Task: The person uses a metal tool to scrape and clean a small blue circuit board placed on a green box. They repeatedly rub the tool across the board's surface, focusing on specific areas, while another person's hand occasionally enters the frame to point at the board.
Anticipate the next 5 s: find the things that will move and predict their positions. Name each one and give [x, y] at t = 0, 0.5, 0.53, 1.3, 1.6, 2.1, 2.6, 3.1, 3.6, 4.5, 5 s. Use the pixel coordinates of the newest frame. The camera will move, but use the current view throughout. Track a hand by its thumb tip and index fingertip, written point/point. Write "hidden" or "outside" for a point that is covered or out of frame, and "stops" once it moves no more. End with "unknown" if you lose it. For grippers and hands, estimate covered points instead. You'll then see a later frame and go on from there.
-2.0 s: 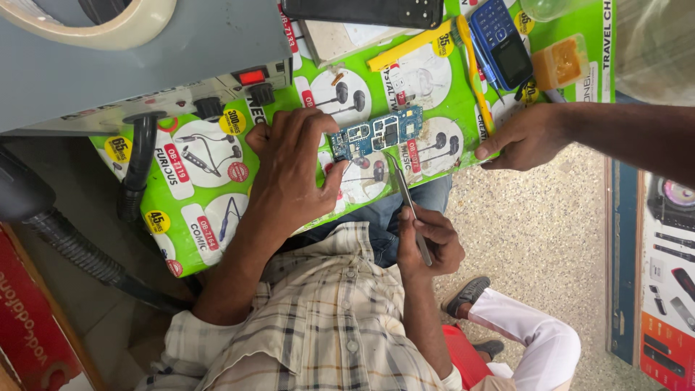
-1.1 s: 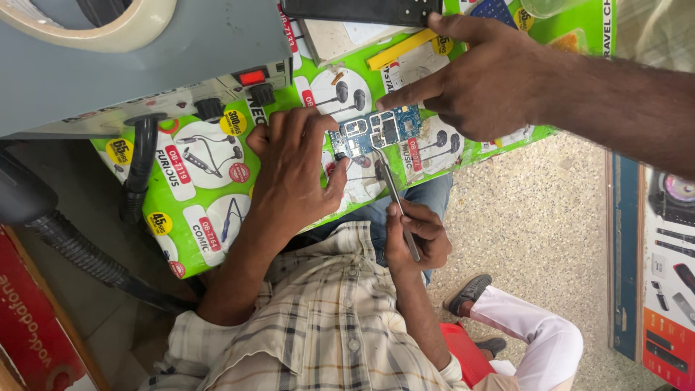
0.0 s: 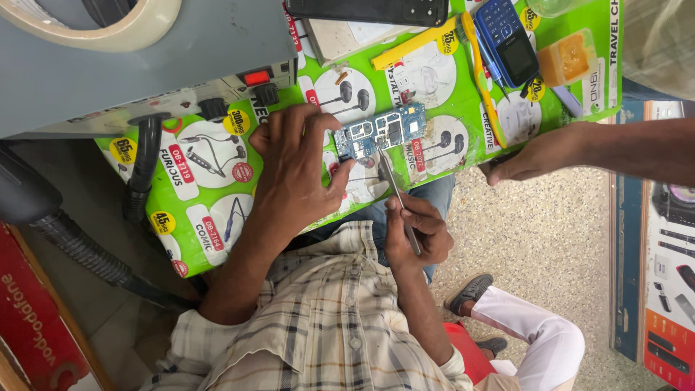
small blue circuit board: [380, 133] [382, 132] [382, 132] [379, 134] [380, 133] [375, 138] [375, 140] [380, 146] [317, 234] [341, 226] [380, 142]
metal tweezers: [400, 200] [401, 198] [402, 198] [396, 193] [392, 191] [492, 153] [427, 197] [406, 200] [372, 275] [401, 268] [430, 196]
left hand: [349, 168]/[336, 124] [349, 171]/[340, 130] [350, 170]/[340, 129] [349, 169]/[335, 124] [349, 169]/[335, 125] [346, 172]/[332, 131] [344, 176]/[332, 136] [348, 181]/[336, 142] [292, 261]/[280, 228] [318, 253]/[301, 215] [347, 175]/[334, 132]
right hand: [393, 200]/[408, 217] [395, 202]/[412, 215] [395, 201]/[412, 215] [388, 191]/[402, 209] [386, 190]/[400, 207] [507, 184]/[501, 196] [431, 198]/[440, 209] [407, 197]/[419, 210] [376, 270]/[382, 280] [401, 263]/[408, 271] [435, 191]/[446, 203]

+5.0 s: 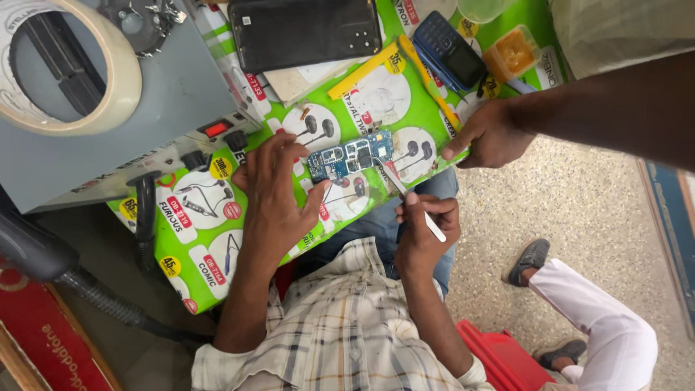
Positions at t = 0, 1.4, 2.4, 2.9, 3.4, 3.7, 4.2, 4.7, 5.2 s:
small blue circuit board: [351, 156] [364, 153] stops
metal tweezers: [410, 201] [392, 202] [387, 206] [385, 207] [387, 205] [390, 209] [401, 203] [400, 201] [388, 207]
left hand: [327, 190]/[307, 152] [339, 185]/[319, 148] [336, 187]/[319, 150] [337, 186]/[320, 150] [337, 187]/[320, 151] [338, 187]/[320, 151] [339, 185]/[321, 150] stops
right hand: [414, 196]/[426, 205] [388, 205]/[403, 216] [383, 206]/[398, 220] [382, 207]/[398, 222] [385, 206]/[399, 221] [387, 208]/[401, 224] [399, 203]/[413, 219] [402, 201]/[416, 217] [386, 206]/[402, 223]

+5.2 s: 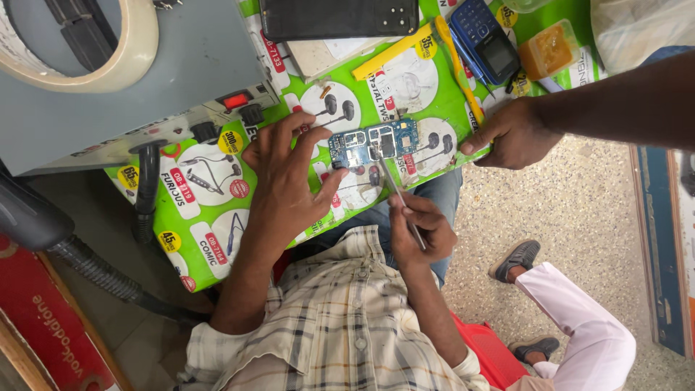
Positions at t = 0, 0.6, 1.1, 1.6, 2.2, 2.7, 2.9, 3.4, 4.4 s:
metal tweezers: [399, 199] [392, 197] [458, 97] [435, 77] stops
yellow toothbrush: [460, 74] [460, 74] [460, 74] [462, 66] [406, 139] [374, 182] [365, 183] [398, 183] [396, 190]
left hand: [343, 179]/[329, 133] [340, 178]/[330, 135] [341, 177]/[334, 143] [340, 179]/[331, 141] [337, 179]/[324, 142] [337, 180]/[327, 144] [337, 177]/[326, 145] [338, 180]/[328, 148] [342, 181]/[332, 149]
right hand: [396, 198]/[412, 216] [386, 193]/[402, 211] [444, 128]/[452, 119] [470, 89]/[483, 71] [427, 170]/[426, 149] [406, 212]/[396, 178] [396, 218]/[386, 184] [411, 223]/[410, 194] [415, 221]/[415, 193]

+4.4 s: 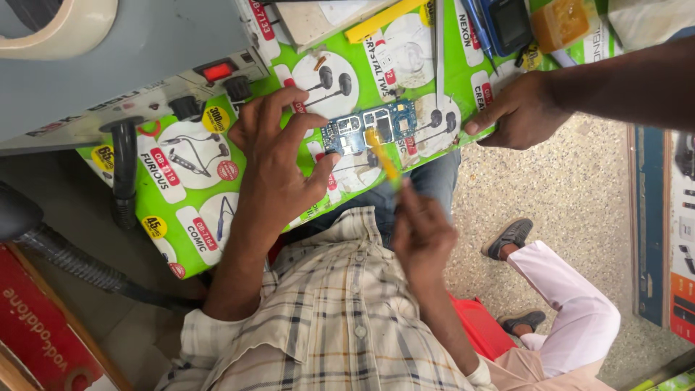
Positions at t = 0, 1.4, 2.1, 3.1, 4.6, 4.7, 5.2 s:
metal tweezers: [440, 51] [440, 51] [440, 51] [440, 51] [419, 169] [403, 173] [469, 118]
yellow toothbrush: [392, 173] [444, 168] [431, 163] [438, 158] [391, 82] stops
right hand: [411, 205]/[412, 176] [440, 187]/[452, 173] [430, 188]/[439, 169] [438, 177]/[447, 160] [430, 194]/[429, 171] [381, 202]/[406, 179] [450, 132]/[467, 123]

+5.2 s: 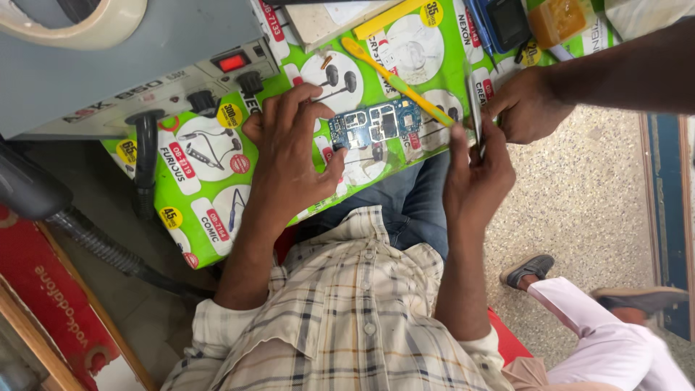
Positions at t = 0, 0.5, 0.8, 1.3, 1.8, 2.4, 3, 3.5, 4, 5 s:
small blue circuit board: [375, 124] [372, 124] [371, 125] [370, 118] [368, 119] [368, 118] [367, 115] stops
metal tweezers: [476, 112] [417, 175] [414, 173] [411, 167] [407, 168] [399, 169] [397, 163] [394, 163] [393, 148] [396, 142]
right hand: [458, 126]/[474, 118] [416, 178]/[421, 166] [415, 176]/[421, 165] [411, 169]/[414, 163] [406, 173]/[410, 165] [401, 179]/[406, 162] [401, 174]/[405, 164] [399, 176]/[404, 162] [409, 172]/[403, 157] [410, 161]/[411, 146]

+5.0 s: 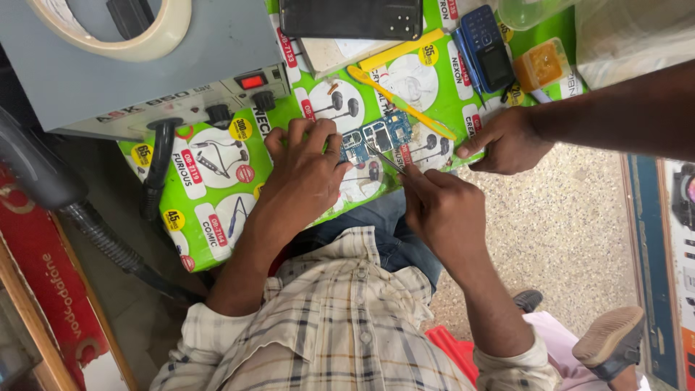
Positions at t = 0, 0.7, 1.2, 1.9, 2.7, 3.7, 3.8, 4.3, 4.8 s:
small blue circuit board: [371, 138] [373, 140] [374, 139] [378, 140] [374, 140] [372, 140] [371, 140] [368, 154] [371, 158]
metal tweezers: [395, 167] [392, 173] [399, 173] [414, 174] [410, 168] [385, 176] [390, 176] hidden hidden
left hand: [349, 171]/[338, 144] [358, 172]/[341, 153] [357, 172]/[340, 153] [365, 174]/[346, 144] [361, 174]/[344, 156] [359, 174]/[342, 156] [359, 176]/[342, 154] [346, 179]/[342, 146] [345, 177]/[344, 145]
right hand: [407, 185]/[408, 172] [406, 192]/[402, 170] [402, 185]/[408, 174] [416, 182]/[419, 170] [415, 175]/[410, 168] [410, 215]/[399, 180] [413, 206]/[406, 172] [399, 166]/[424, 174] [399, 166]/[427, 173]

